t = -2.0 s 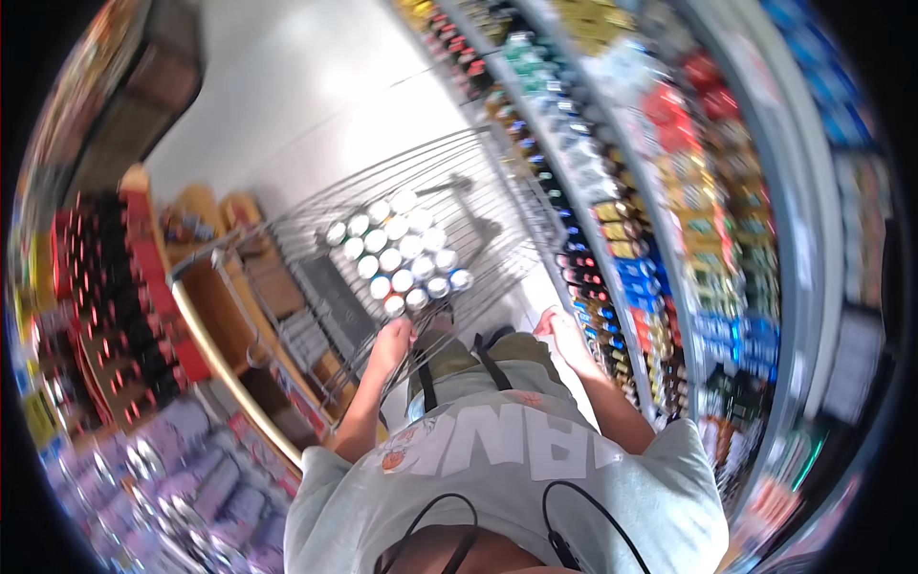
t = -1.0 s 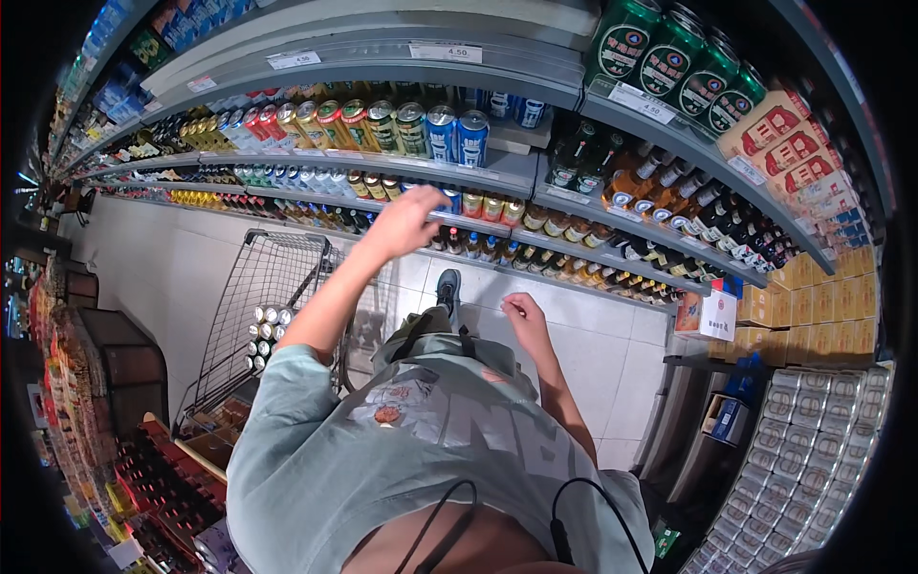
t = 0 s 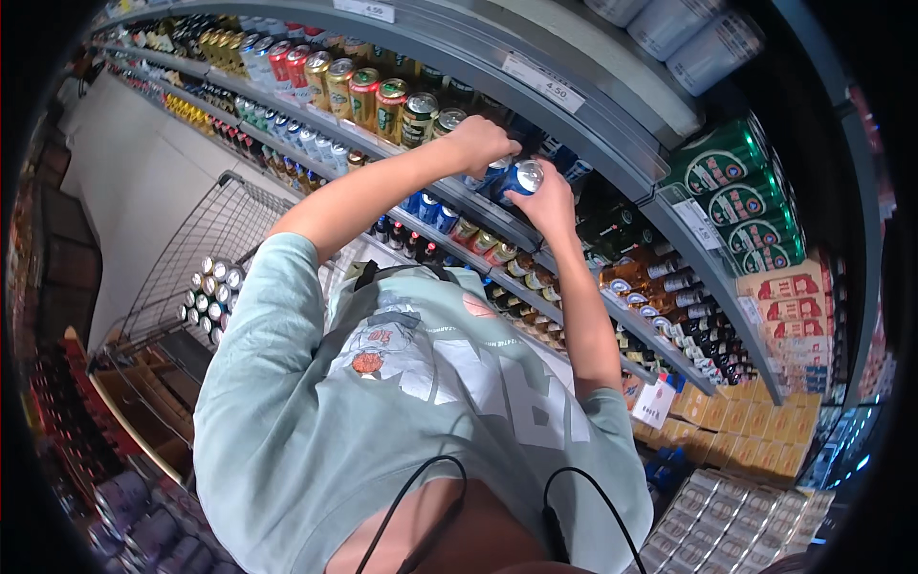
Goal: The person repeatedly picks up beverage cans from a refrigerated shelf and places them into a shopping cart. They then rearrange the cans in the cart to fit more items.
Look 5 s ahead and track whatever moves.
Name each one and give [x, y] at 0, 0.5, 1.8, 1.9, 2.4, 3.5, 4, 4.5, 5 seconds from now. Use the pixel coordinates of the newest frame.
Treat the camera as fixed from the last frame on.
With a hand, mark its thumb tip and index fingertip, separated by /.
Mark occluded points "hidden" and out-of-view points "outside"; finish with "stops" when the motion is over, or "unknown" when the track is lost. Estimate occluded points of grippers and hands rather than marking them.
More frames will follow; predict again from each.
blue beer can: [488, 172] [376, 292] [208, 236] [209, 237] [211, 238] [215, 246] stops
blue beer can: [519, 181] [438, 306] [209, 218] [212, 222] [216, 224] [217, 232] [219, 233] stops
left hand: [475, 169]/[508, 153] [392, 287]/[395, 246] [228, 252]/[225, 233] [229, 252]/[226, 234] [231, 256]/[225, 237] stops
right hand: [510, 194]/[535, 159] [468, 287]/[472, 232] [244, 227]/[228, 217] [244, 231]/[229, 222] [245, 236]/[229, 221] [242, 243]/[225, 224] stops

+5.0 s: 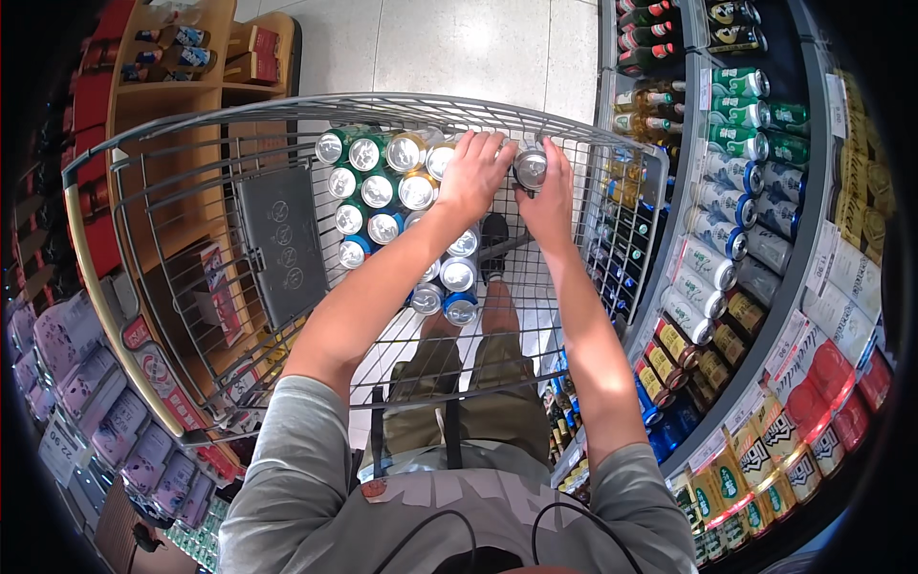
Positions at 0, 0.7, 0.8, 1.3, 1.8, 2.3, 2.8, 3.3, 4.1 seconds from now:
pair of green beer cans: hidden hidden hidden [683, 520] [687, 521] [692, 477] [687, 489] [639, 535] [520, 218]
left hand: [482, 182]/[512, 143] [484, 181]/[509, 137] [491, 190]/[509, 144] [513, 437]/[518, 432] [560, 544]/[554, 536] [517, 518]/[526, 511] [533, 523]/[540, 512] [580, 508]/[590, 507] [489, 224]/[533, 200]
right hand: [517, 189]/[545, 140] [517, 204]/[557, 163] [526, 222]/[571, 187] [580, 460]/[555, 472] [674, 537]/[697, 535] [695, 491]/[726, 484] [689, 502]/[720, 496] [625, 553]/[676, 550] [516, 242]/[508, 203]

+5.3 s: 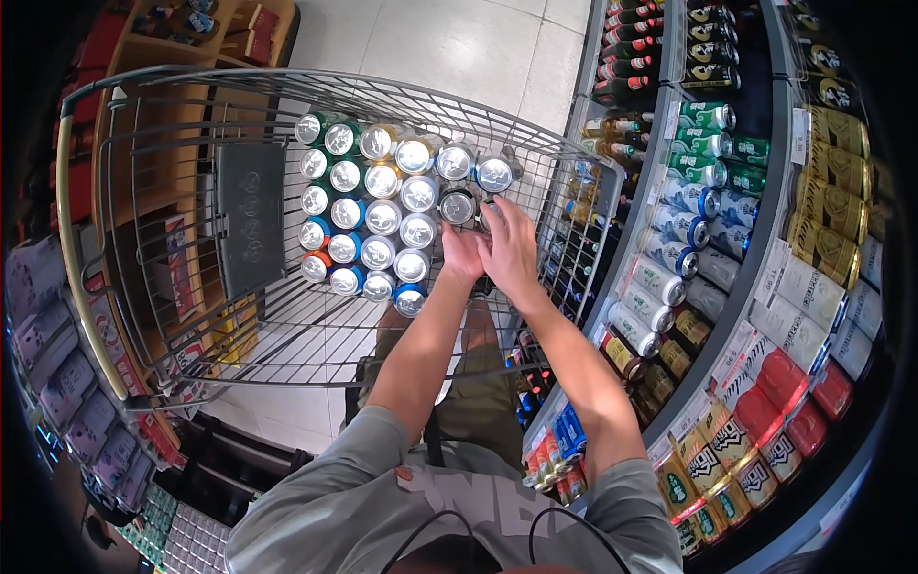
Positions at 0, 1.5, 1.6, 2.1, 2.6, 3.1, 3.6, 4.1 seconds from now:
left hand: [437, 211]/[488, 209] [438, 204]/[485, 195] [438, 203]/[485, 194] [436, 199]/[485, 191] [435, 199]/[486, 190] [435, 201]/[485, 189] [433, 203]/[481, 193] [441, 204]/[475, 190]
right hand: [483, 238]/[486, 206] [495, 271]/[521, 242] stops

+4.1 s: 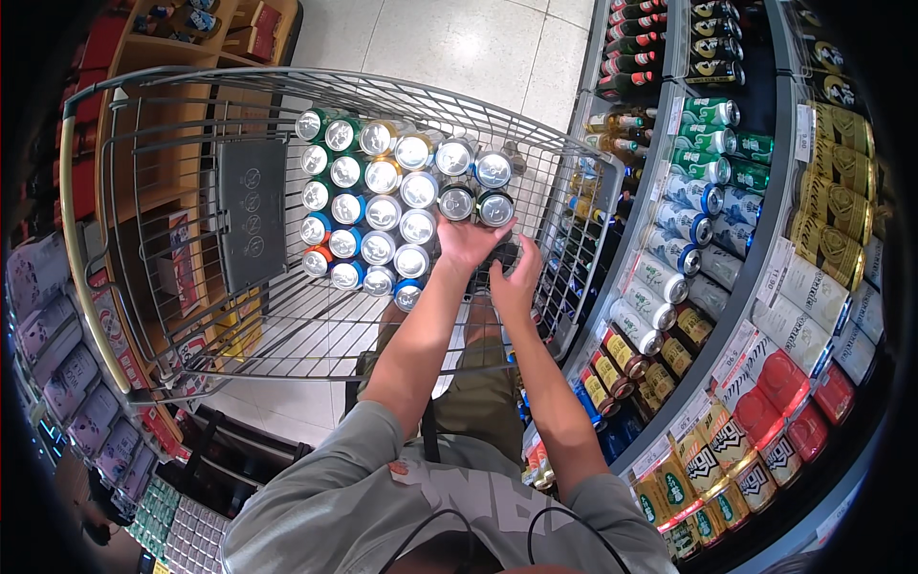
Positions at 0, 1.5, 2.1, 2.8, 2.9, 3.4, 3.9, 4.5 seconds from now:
gold can with red rim: hidden [679, 495] [679, 495] [679, 495] [679, 495] [679, 495] [673, 465] [649, 522]
gold can with red rim: hidden [659, 506] [659, 506] [659, 506] [659, 506] [659, 506] [659, 490] [622, 566]
left hand: [442, 199]/[477, 185] [413, 525]/[433, 506] [346, 569]/outside outside outside [693, 526]/[711, 520] [674, 454]/[684, 472] [652, 510]/[666, 522]
right hand: [497, 263]/[523, 235] [406, 509]/[411, 480] outside/[386, 561] outside outside [665, 516]/[656, 510] [644, 487]/[676, 473] [606, 550]/[642, 557]

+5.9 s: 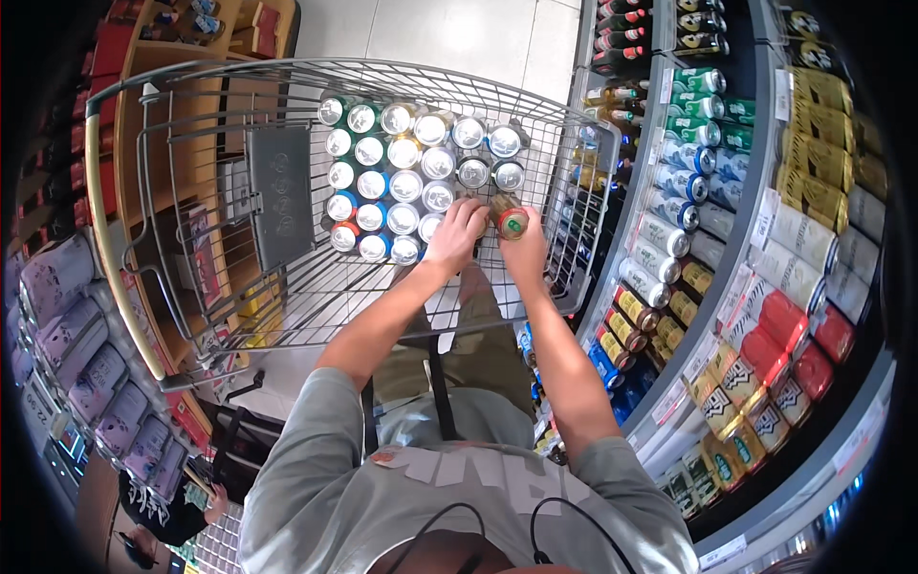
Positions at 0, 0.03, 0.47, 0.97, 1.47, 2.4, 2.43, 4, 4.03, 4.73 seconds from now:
pair of gold beer cans: hidden hidden hidden hidden hidden [730, 395] [731, 394] [568, 362] [552, 347] [488, 247]
left hand: [469, 234]/[486, 206] [469, 233]/[485, 206] [474, 221]/[486, 197] [472, 218]/[485, 194] [468, 221]/[484, 196] [416, 273]/[418, 269] [417, 271]/[420, 267] [501, 300]/[544, 326] [495, 288]/[541, 315] [468, 244]/[494, 232]
right hand: [503, 231]/[525, 206] [500, 230]/[523, 205] [492, 223]/[522, 201] [487, 218]/[522, 193] [487, 221]/[526, 191] [707, 435]/[735, 435] [720, 437]/[747, 437] [567, 384]/[604, 358] [550, 370]/[580, 341] [482, 263]/[477, 233]

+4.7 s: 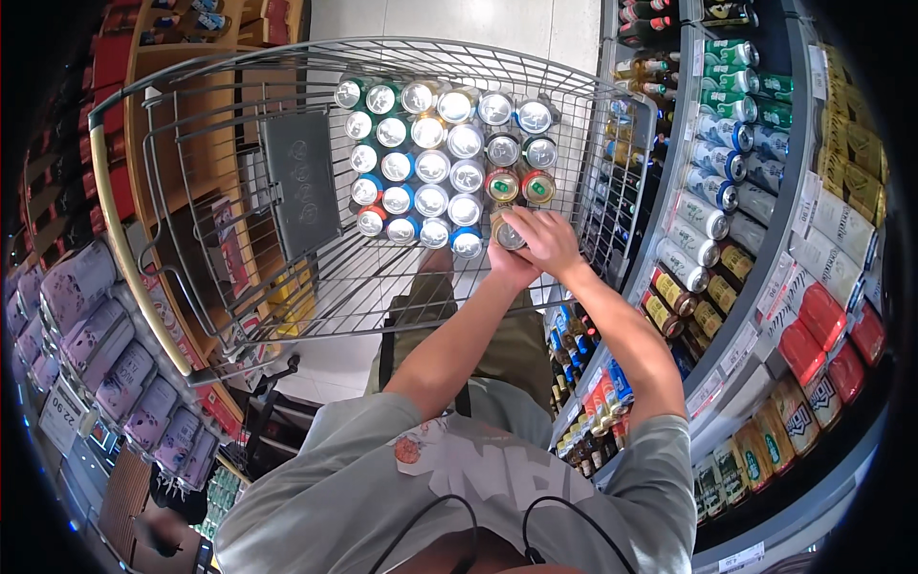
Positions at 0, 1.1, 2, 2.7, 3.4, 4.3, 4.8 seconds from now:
pair of red beer cans: [815, 337] [815, 337] [815, 337] [800, 281] [749, 384] [520, 283] [514, 264]
left hand: [500, 225]/[527, 212] [481, 222]/[513, 209] [514, 234]/[526, 233] [403, 323]/[409, 304] [474, 322]/[484, 315] [456, 262]/[468, 242] [464, 255]/[489, 209]
right hand: [515, 245]/[509, 214] [532, 246]/[524, 230] [700, 406]/[712, 399] [814, 273]/[831, 274] [735, 402]/[788, 391] [530, 321]/[514, 273] [520, 293]/[500, 255]

